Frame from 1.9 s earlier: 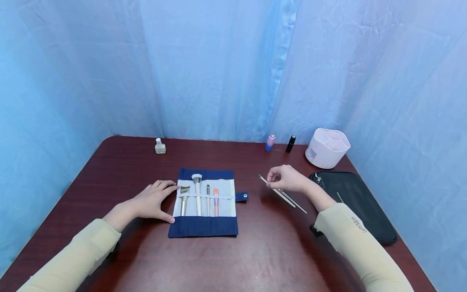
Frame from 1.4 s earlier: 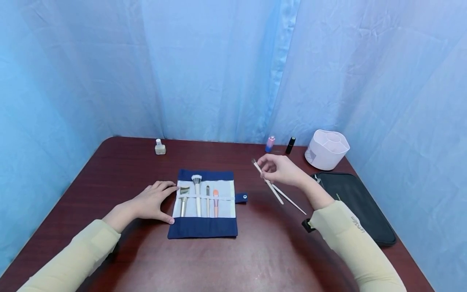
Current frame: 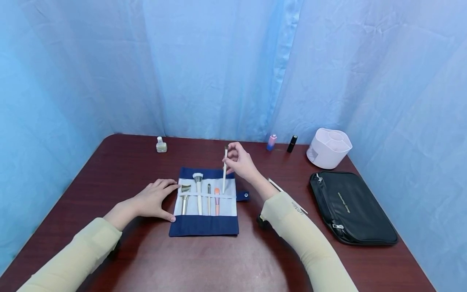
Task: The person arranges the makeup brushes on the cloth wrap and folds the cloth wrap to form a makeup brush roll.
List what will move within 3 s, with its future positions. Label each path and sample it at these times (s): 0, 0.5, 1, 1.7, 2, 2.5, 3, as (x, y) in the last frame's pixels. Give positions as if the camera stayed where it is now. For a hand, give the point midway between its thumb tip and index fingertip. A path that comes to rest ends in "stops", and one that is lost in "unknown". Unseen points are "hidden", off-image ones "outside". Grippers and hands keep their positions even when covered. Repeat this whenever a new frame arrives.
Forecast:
white brush with dark tip: hidden (225, 173) (225, 181) (224, 197) stops

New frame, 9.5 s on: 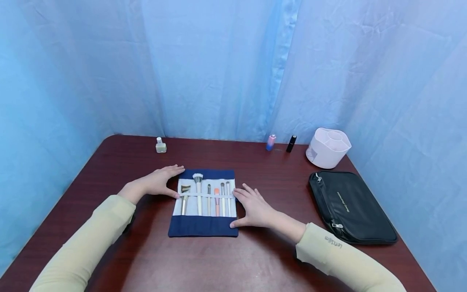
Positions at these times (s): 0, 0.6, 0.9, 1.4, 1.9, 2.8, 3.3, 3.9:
navy cloth brush wrap: (206, 202) (210, 204) (216, 205) (223, 206) (223, 205) (224, 205) (223, 202) (226, 199)
left hand: (188, 182) (187, 187) (187, 192) (187, 202) (189, 199) (196, 187) (197, 191) (196, 200)
right hand: (235, 206) (239, 205) (245, 201) (252, 195) (254, 191) (256, 201) (258, 194) (256, 183)

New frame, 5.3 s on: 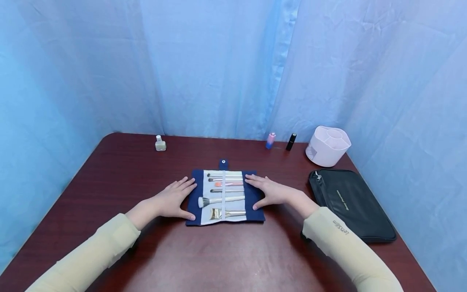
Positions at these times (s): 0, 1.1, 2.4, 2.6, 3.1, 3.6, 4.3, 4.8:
navy cloth brush wrap: (225, 196) (225, 196) (224, 184) (224, 184) (224, 186) (223, 186) (225, 193) (225, 189)
left hand: (201, 200) (194, 214) (194, 187) (199, 186) (207, 199) (203, 197) (201, 195) (202, 181)
right hand: (251, 192) (257, 213) (252, 178) (252, 180) (252, 183) (255, 191) (258, 189) (255, 181)

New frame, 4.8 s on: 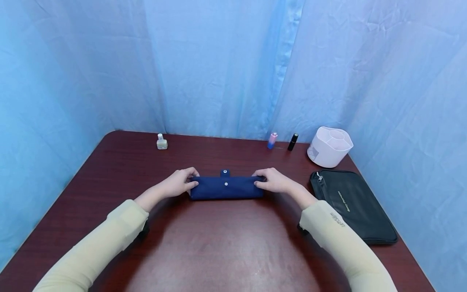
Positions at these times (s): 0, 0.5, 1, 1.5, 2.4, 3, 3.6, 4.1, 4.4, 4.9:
left hand: (203, 181) (203, 180) (212, 185) (215, 189) (214, 190) (213, 190) (213, 190) (211, 187) unknown
right hand: (256, 181) (253, 179) (252, 180) (242, 174) (231, 174) (231, 181) (229, 185) (228, 185) stops

